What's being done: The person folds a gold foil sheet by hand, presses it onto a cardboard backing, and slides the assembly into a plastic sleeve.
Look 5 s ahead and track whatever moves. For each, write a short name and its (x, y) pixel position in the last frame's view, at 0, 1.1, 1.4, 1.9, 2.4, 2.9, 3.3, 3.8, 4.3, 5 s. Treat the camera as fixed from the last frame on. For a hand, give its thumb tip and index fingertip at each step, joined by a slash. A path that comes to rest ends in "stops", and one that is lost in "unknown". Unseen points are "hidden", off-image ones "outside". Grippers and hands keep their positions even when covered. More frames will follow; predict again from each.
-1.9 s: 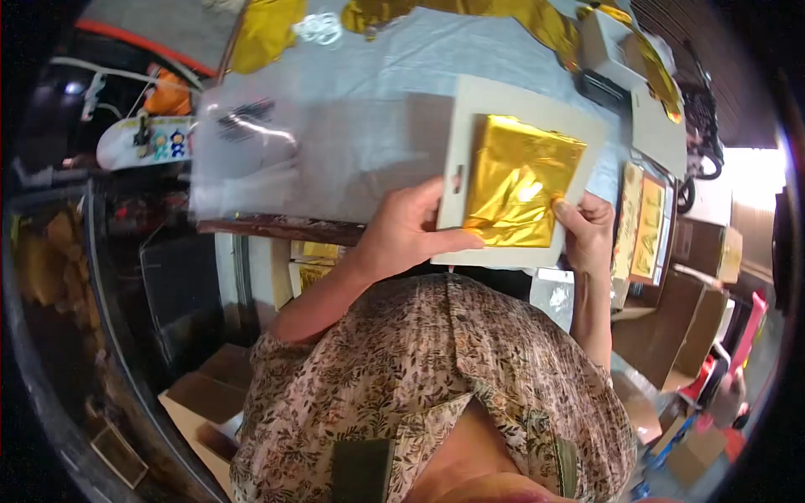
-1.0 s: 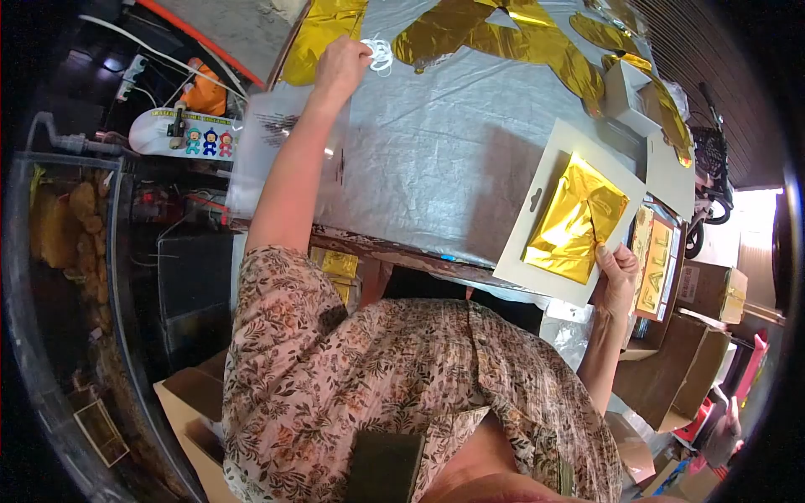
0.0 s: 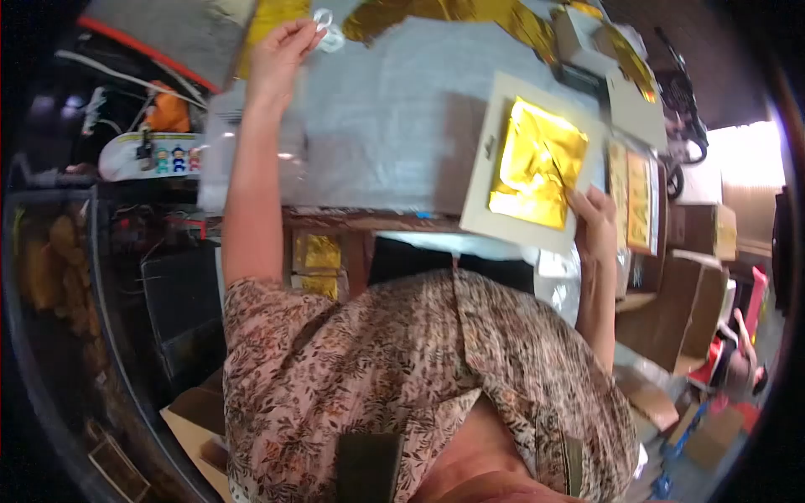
cardboard backing with folded gold foil: (537, 163) (519, 192) (512, 191) (506, 194) (510, 191) (521, 182) (544, 175) (546, 185) (515, 185) (502, 176)
clear plastic sleeve: hidden hidden hidden hidden (246, 162) (256, 150) (250, 159) (413, 134) (409, 148) (396, 144)
left hand: (312, 24)/(316, 21) (470, 203)/(455, 152) (470, 188)/(466, 148) (471, 193)/(475, 190) (445, 205)/(445, 194) (257, 154)/(254, 145) (222, 125)/(217, 121) (443, 120)/(433, 118) (422, 166)/(404, 145) (424, 160)/(406, 144)
right hand: (571, 190)/(561, 183) (558, 211)/(548, 197) (551, 209)/(543, 196) (547, 210)/(538, 199) (549, 211)/(539, 199) (560, 206)/(552, 192) (573, 206)/(566, 193) (580, 207)/(573, 201) (552, 192)/(545, 194) (539, 179)/(531, 180)

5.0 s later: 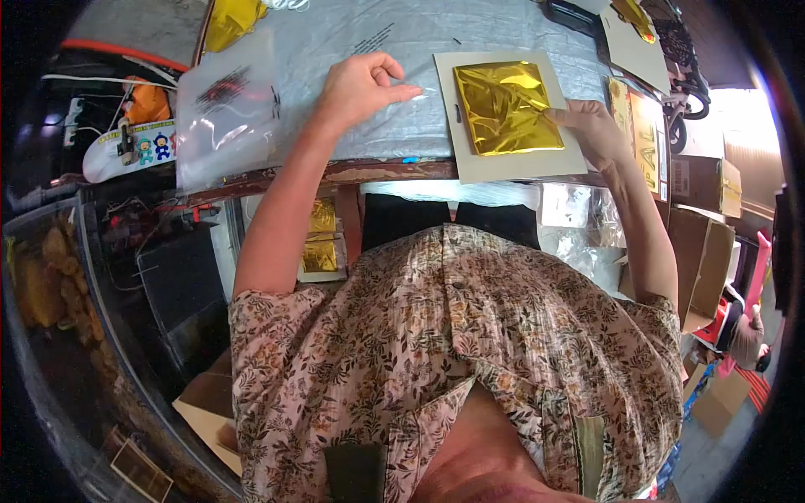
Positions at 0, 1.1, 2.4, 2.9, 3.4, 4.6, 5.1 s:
cardboard backing with folded gold foil: (507, 109) (493, 95) (494, 82) (483, 84) (474, 46) (436, 81) (422, 85)
clear plastic sleeve: (380, 75) (383, 71) (425, 81) (424, 84) (421, 43) (415, 75) (406, 78)
left hand: (415, 95)/(392, 81) (410, 83)/(390, 81) (444, 90)/(429, 89) (441, 86)/(428, 91) (420, 92)/(414, 94) (428, 81)/(471, 71) (464, 105)/(482, 96)
right hand: (550, 111)/(541, 113) (535, 102)/(533, 106) (532, 90)/(530, 95) (522, 90)/(527, 98) (518, 67)/(510, 72) (489, 107)/(494, 103) (477, 111)/(493, 119)

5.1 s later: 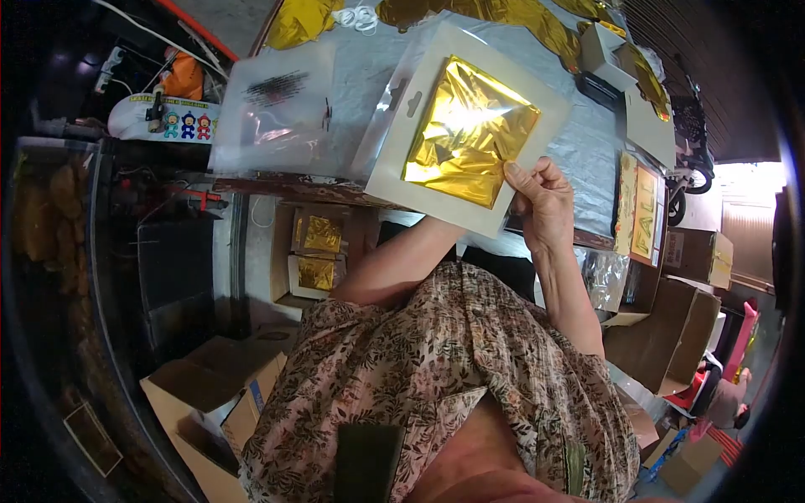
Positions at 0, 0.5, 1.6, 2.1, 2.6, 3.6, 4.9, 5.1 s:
cardboard backing with folded gold foil: (469, 133) (466, 132) (516, 141) (513, 148) (496, 137) (493, 138) (488, 163) (483, 156)
clear plastic sleeve: (453, 123) (457, 126) (516, 137) (514, 145) (495, 135) (494, 134) (489, 161) (483, 154)
left hand: (494, 158)/(511, 152) (477, 139)/(502, 132) (470, 134)/(486, 79) (465, 137)/(446, 70) (494, 156)/(524, 156) (484, 101)/(491, 93) (499, 129)/(503, 126) (485, 120)/(489, 118)
right hand: (511, 166)/(523, 175) (507, 167)/(518, 175) (562, 172)/(574, 177) (557, 175)/(568, 180) (540, 171)/(549, 180) (565, 163)/(593, 139) (557, 141)/(550, 150) (554, 152)/(546, 158)

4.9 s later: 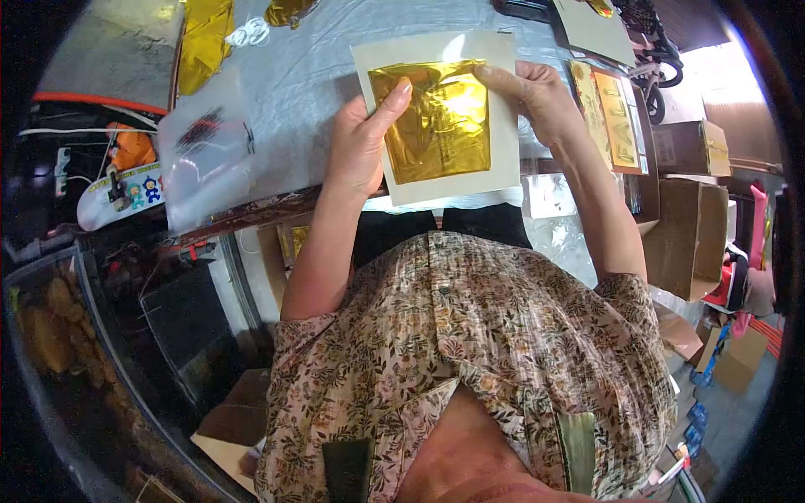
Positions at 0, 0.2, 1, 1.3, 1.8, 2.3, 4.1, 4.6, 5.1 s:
cardboard backing with folded gold foil: (435, 119) (428, 114) (428, 102) (405, 100) (426, 54) (418, 111) (367, 121) (371, 116) (378, 108)
clear plastic sleeve: (435, 117) (428, 112) (428, 100) (405, 98) (426, 54) (418, 111) (369, 119) (374, 114) (381, 104)
left hand: (404, 85)/(413, 80) (389, 82)/(397, 77) (359, 88)/(361, 81) (332, 74)/(344, 77) (354, 67)/(304, 23) (417, 154)/(420, 120) unknown
right hand: (481, 73)/(479, 85) (482, 86)/(479, 95) (508, 82)/(501, 90) (500, 87)/(490, 95) (537, 61)/(525, 39) (505, 117)/(501, 100) unknown

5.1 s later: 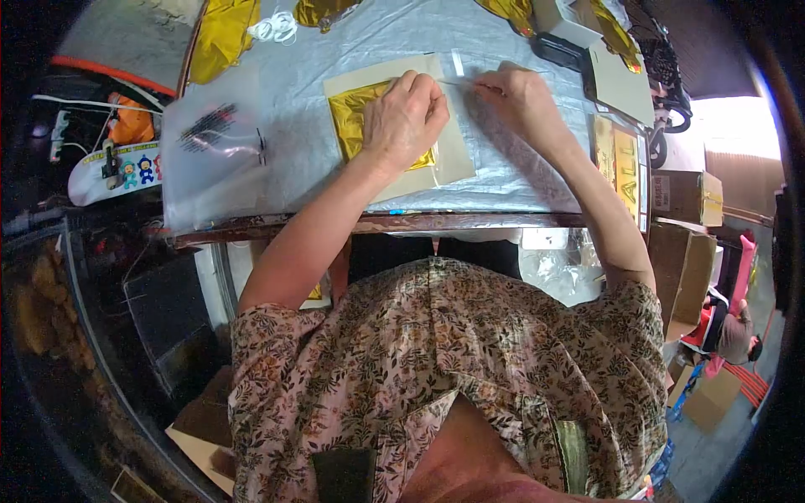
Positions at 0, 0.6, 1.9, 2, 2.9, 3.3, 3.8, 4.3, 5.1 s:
cardboard backing with folded gold foil: (392, 126) (403, 129) (447, 142) (444, 139) (460, 148) (457, 144) (436, 117) (426, 130) (440, 145)
clear plastic sleeve: (396, 122) (406, 125) (448, 130) (446, 128) (461, 137) (458, 133) (438, 111) (427, 124) (441, 140)
left hand: (439, 102)/(430, 100) (410, 63)/(395, 51) (396, 77)/(419, 81) (400, 62)/(425, 70) (417, 64)/(439, 72) (424, 79)/(435, 67) (382, 56)/(400, 48) (398, 65)/(393, 54) (413, 106)/(430, 99)
right hand: (481, 89)/(481, 80) (494, 100)/(494, 81) (541, 81)/(521, 73) (539, 82)/(518, 73) (450, 81)/(434, 51) (438, 70)/(433, 57) (622, 45)/(611, 41) (638, 283)/(626, 285) (605, 180)/(600, 150)

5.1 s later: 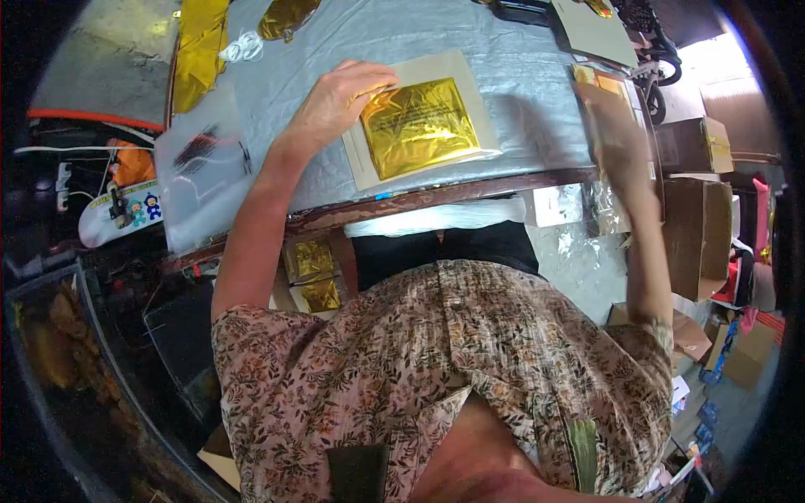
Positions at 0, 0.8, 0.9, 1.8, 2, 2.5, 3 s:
left hand: (378, 88)/(393, 78) (340, 82)/(329, 61) (339, 81)/(331, 59) (331, 96)/(353, 77) (329, 104)/(355, 79) (330, 109)/(353, 77) (305, 123)/(335, 88)
right hand: (594, 122)/(579, 89) (444, 66)/(439, 19) (447, 63)/(439, 18) (449, 64)/(440, 56) (451, 65)/(439, 57) (375, 126)/(376, 71) (440, 98)/(440, 52)

